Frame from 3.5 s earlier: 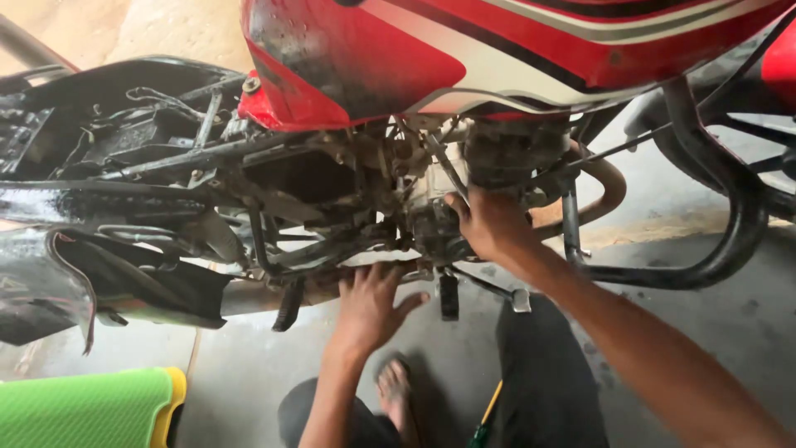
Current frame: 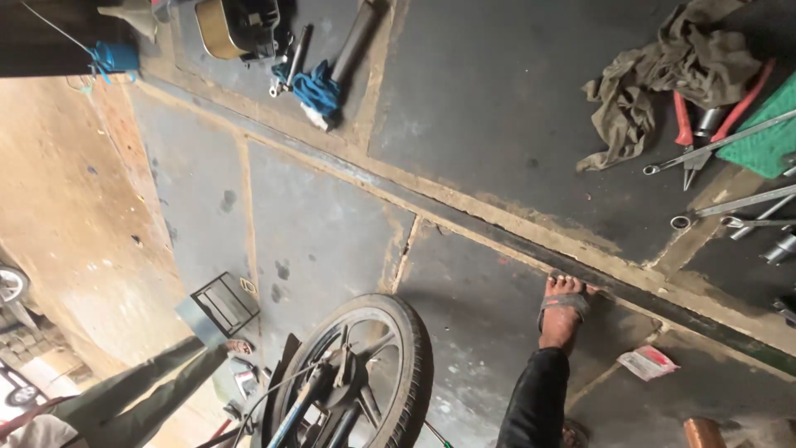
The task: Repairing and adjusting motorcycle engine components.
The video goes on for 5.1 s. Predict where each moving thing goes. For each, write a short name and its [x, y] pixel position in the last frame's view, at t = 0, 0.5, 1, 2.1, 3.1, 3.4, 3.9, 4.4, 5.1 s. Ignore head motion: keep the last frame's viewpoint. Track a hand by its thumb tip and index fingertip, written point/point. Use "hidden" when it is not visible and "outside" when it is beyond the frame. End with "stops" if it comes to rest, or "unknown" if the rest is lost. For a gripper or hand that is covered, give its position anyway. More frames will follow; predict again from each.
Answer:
right hand: [548, 277]/[560, 273] outside outside outside outside outside outside outside outside

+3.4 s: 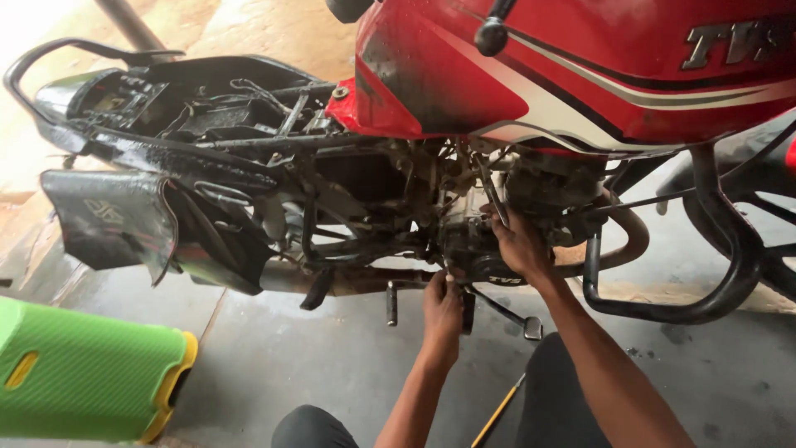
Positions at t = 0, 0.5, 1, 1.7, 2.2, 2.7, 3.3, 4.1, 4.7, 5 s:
metal locking pliers: [491, 194] [483, 195] [477, 190] [481, 194] [483, 197] [481, 196] [478, 202] [472, 194] [467, 194] [473, 200]
small open-ended spanner: [445, 269] [459, 210] [459, 190] hidden hidden hidden hidden hidden hidden hidden
left hand: [451, 274]/[464, 275] [465, 217]/[475, 223] [466, 203]/[470, 194] [462, 189]/[466, 190] [458, 192]/[449, 179] [472, 182]/[457, 176] [473, 188]/[459, 181] [464, 219]/[454, 209] [437, 201]/[429, 179] [448, 180]/[439, 172]
right hand: [493, 217]/[485, 210] [488, 223]/[498, 199] [485, 220]/[485, 212] [488, 227]/[488, 204] [493, 221]/[488, 207] [491, 226]/[486, 214] [487, 226]/[484, 217] [484, 228]/[484, 218] stops

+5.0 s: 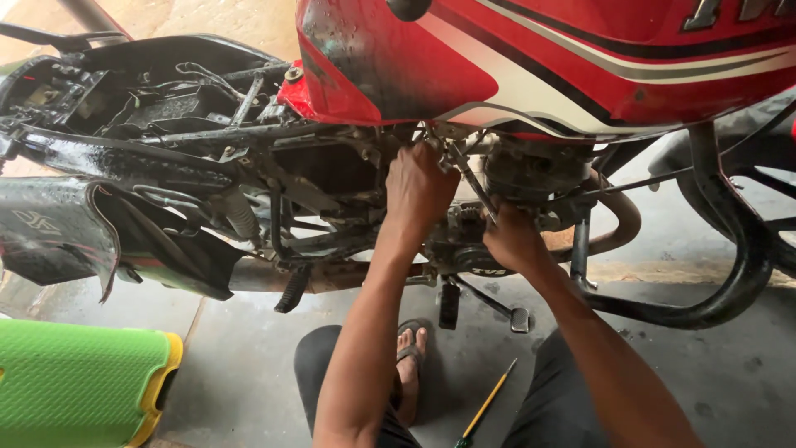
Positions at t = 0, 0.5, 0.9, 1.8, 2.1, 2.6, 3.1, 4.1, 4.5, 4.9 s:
left hand: [446, 168]/[436, 159] [465, 210]/[450, 189] [446, 221]/[434, 185] [461, 201]/[457, 186] [454, 204]/[451, 177] [425, 167]/[424, 148] [426, 165]/[419, 155] [412, 178]/[411, 160] [417, 176]/[420, 170] [425, 156]/[419, 156]

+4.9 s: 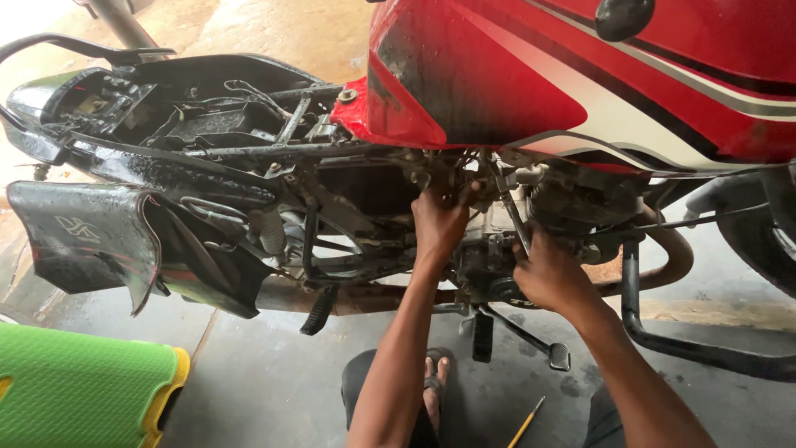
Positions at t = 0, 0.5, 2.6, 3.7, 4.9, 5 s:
right hand: [518, 250]/[526, 231] [516, 256]/[520, 232] outside/[695, 433] [478, 179]/[462, 169] [451, 179]/[450, 176] [450, 180]/[448, 177]

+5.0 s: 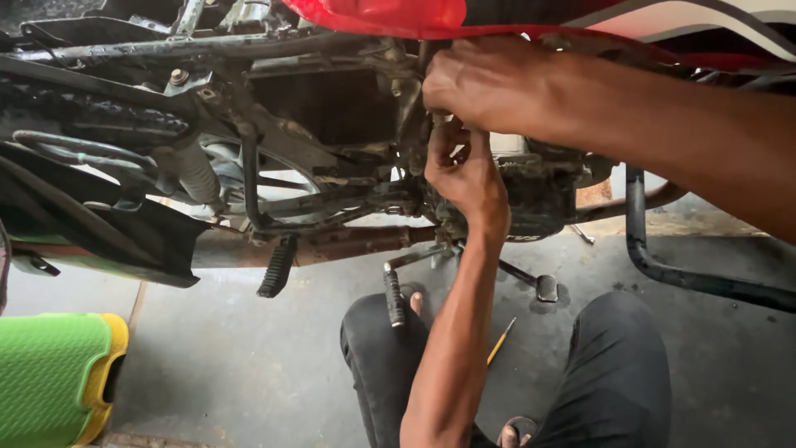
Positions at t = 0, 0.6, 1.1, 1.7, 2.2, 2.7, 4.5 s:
small open-ended spanner: hidden hidden [576, 196] [694, 409] [638, 426] [716, 427] [716, 427]
left hand: [476, 120]/[469, 119] [478, 147]/[471, 145] [485, 126]/[509, 147] [497, 86]/[474, 70] [487, 76]/[457, 55] [492, 61]/[476, 46] [616, 227]/[586, 236]
right hand: [454, 110]/[450, 105] [554, 184]/[535, 174] [541, 209]/[548, 215] [676, 422]/[674, 421] [621, 432]/[627, 432] [623, 331]/[626, 328] unknown

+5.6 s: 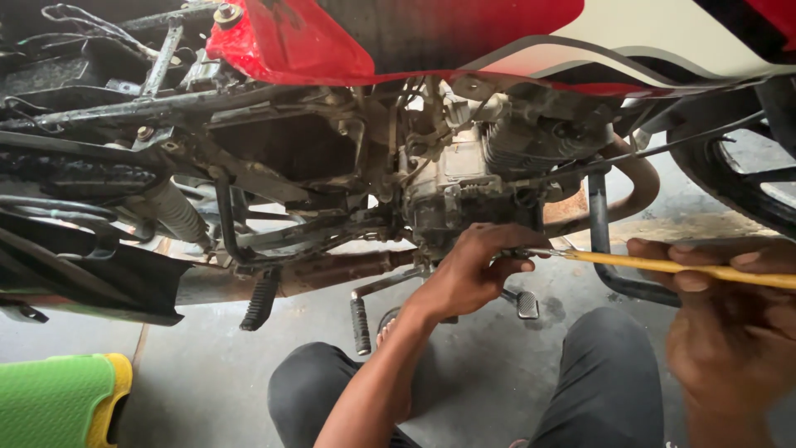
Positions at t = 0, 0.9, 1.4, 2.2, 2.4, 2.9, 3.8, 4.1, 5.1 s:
yellow screwdriver with green handle: [690, 269] [605, 224] [584, 253] [633, 151] [647, 130] [582, 177] [633, 158] [641, 153] [562, 209]
left hand: [531, 265]/[548, 242] [554, 275]/[566, 250] [590, 269]/[593, 265] [407, 112]/[420, 103] [419, 118]/[424, 106] [413, 130]/[421, 119] [419, 131]/[423, 120] stops
right hand: [687, 271]/[724, 269] [587, 275]/[616, 230] [624, 330]/[626, 281] [683, 226]/[653, 155] [670, 179]/[665, 147] [581, 257]/[593, 219] [667, 219]/[664, 188] [678, 215]/[661, 183] [565, 277]/[576, 247]

